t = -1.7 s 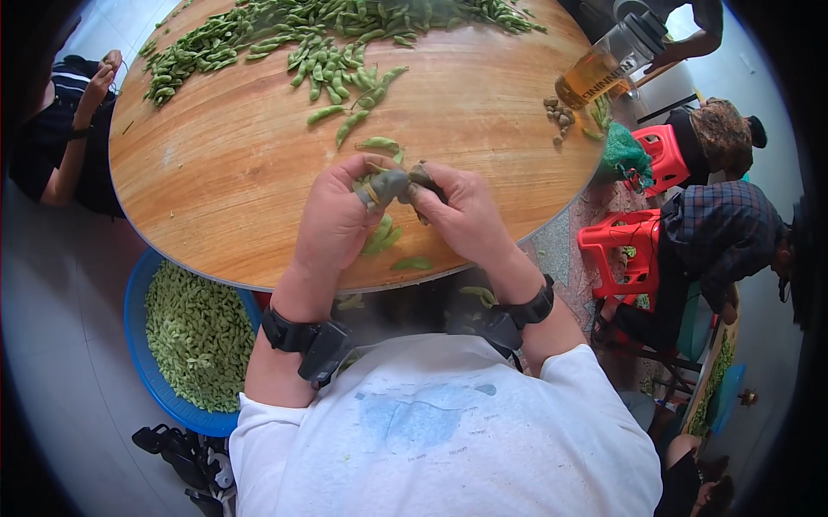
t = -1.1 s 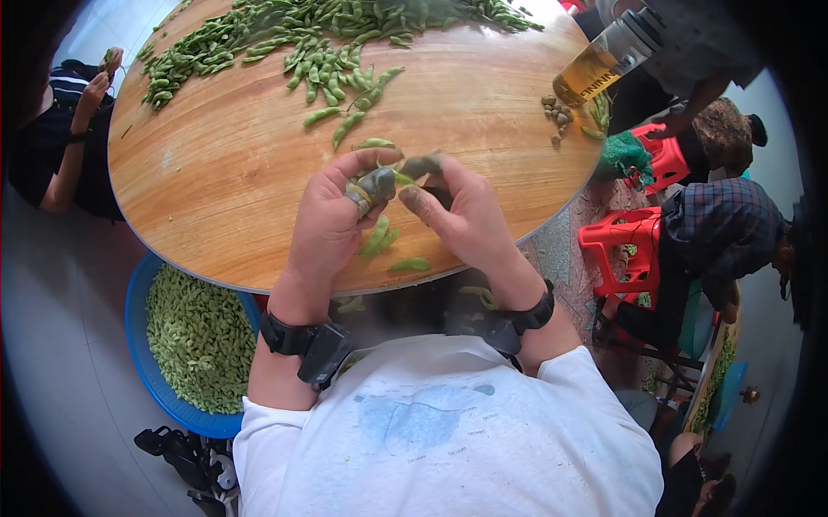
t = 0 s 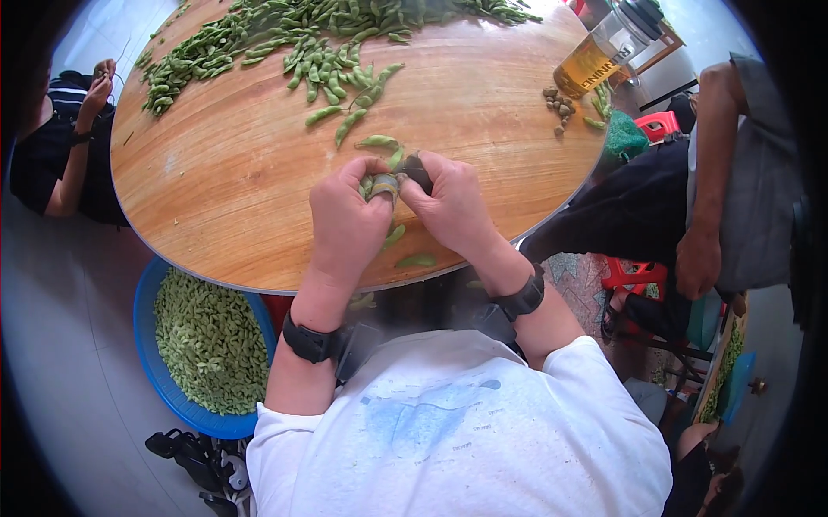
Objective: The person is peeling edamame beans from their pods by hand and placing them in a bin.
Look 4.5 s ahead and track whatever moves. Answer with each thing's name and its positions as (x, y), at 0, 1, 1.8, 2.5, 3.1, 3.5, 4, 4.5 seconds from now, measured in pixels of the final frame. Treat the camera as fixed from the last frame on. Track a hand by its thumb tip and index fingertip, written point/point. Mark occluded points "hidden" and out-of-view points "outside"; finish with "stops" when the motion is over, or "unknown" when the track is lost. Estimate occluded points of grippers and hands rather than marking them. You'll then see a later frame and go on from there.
green edamame pod: (399, 182) (470, 229) hidden hidden hidden hidden hidden hidden
green edamame pod: (378, 141) (378, 141) (382, 182) (386, 176) (361, 177) (350, 182) hidden hidden
green edamame pod: (348, 125) (348, 125) (348, 125) (348, 125) (348, 125) (348, 125) (369, 129) (388, 175)
left hand: (386, 185)/(385, 173) (164, 294)/(160, 276) (356, 184)/(355, 168) (382, 180)/(379, 169) (347, 189)/(362, 165) (351, 196)/(343, 171) (365, 210)/(380, 177) (361, 165)/(361, 153)
right hand: (404, 179)/(413, 179) (402, 141)/(412, 133) (399, 191)/(397, 215) (399, 188)/(401, 197) (381, 187)/(393, 186) (370, 178)/(384, 175) (386, 135)/(389, 130) (399, 178)/(407, 202)

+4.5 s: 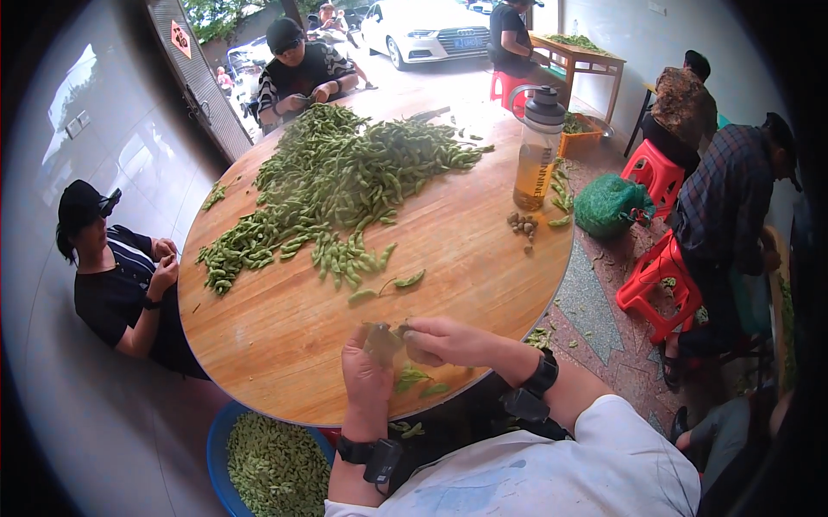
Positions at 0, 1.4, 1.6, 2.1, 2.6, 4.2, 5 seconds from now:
green edamame pod: (396, 335) (400, 320) (419, 331) (417, 328) (400, 332) hidden hidden
green edamame pod: (409, 279) (409, 279) (409, 279) (409, 279) (405, 285) (400, 341) (380, 326)
left hand: (377, 331)/(377, 323) (404, 340)/(392, 303) (407, 345)/(412, 314) (408, 342)/(405, 317) (371, 334)/(373, 324) (382, 339)/(387, 332) (391, 334)/(386, 317)
right hand: (406, 335)/(416, 350) (404, 310)/(410, 323) (418, 313)/(420, 323) (419, 301)/(420, 310) (414, 293)/(421, 284) (405, 339)/(404, 348) (400, 328)/(399, 338)

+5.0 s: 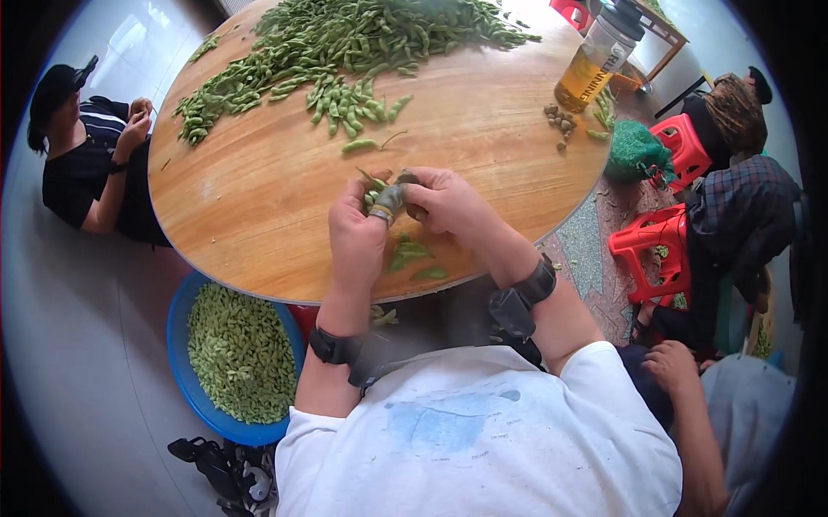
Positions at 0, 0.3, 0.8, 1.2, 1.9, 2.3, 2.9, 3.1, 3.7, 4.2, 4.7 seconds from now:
green edamame pod: (379, 185) (393, 184) (412, 211) (432, 210) hidden hidden hidden hidden hidden hidden hidden
green edamame pod: (360, 145) (360, 145) (360, 145) (360, 145) (408, 195) (390, 183) (401, 215) (397, 208) (401, 192) (417, 209) (422, 198)
left hand: (391, 197)/(388, 176) (381, 197)/(386, 168) (401, 220)/(398, 176) (341, 198)/(336, 181) (402, 214)/(407, 196) (383, 195)/(385, 177) (383, 201)/(393, 193) (382, 198)/(390, 191) (398, 205)/(387, 165) (405, 210)/(409, 185) (407, 213)/(415, 198)
right hand: (403, 192)/(399, 204) (417, 179)/(414, 195) (408, 190)/(399, 183) (408, 192)/(399, 195) (410, 176)/(414, 165) (411, 201)/(413, 216) (414, 208)/(403, 223) (410, 209)/(404, 220) (408, 184)/(407, 182) (429, 182)/(431, 192) (429, 173)/(429, 181)

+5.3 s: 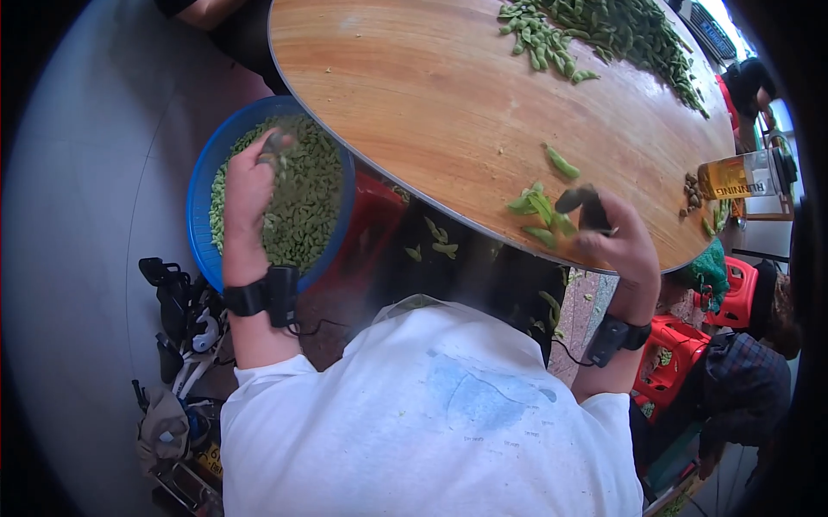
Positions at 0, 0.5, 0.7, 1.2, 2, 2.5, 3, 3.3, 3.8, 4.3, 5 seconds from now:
green edamame pod: hidden (568, 74) (549, 106) (532, 125) (545, 158) (550, 163) (542, 173) (543, 176) (548, 154) (545, 142) (544, 139)
green edamame pod: hidden hidden (529, 110) (546, 105) (550, 112) stops
left hand: (276, 150)/(287, 130) (542, 189)/(553, 160) (542, 247)/(566, 234) (531, 192)/(555, 171) (535, 143)/(543, 134) (530, 148)/(546, 148) (532, 161)/(530, 164) (543, 156)/(543, 166) (539, 145)/(533, 135) (533, 142)/(540, 127) (532, 134)/(553, 124)
right hand: (581, 217)/(573, 194) (560, 78)/(571, 70) (552, 119)/(559, 104) (540, 143)/(552, 140) (559, 164)/(549, 179) (565, 170)/(558, 186) (563, 176)/(550, 189) (556, 177)/(543, 183) (551, 165)/(552, 171) (561, 155)/(558, 152) (548, 163)/(558, 166)

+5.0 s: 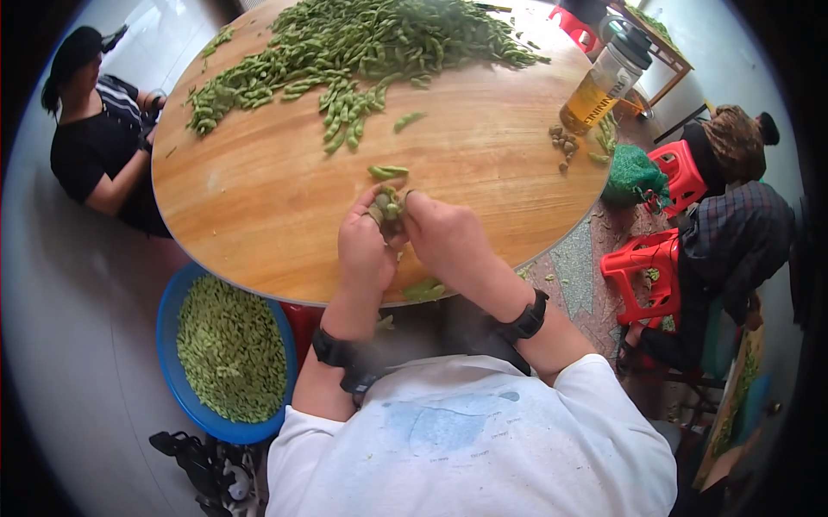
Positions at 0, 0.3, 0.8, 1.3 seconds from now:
green edamame pod: (393, 204) (393, 201) (365, 219) (416, 274)
left hand: (384, 204)/(397, 184) (393, 205)/(399, 183) (362, 229)/(364, 193) (385, 215)/(387, 193)
right hand: (408, 221)/(416, 219) (407, 209)/(414, 208) (429, 254)/(425, 249) (416, 190)/(420, 192)

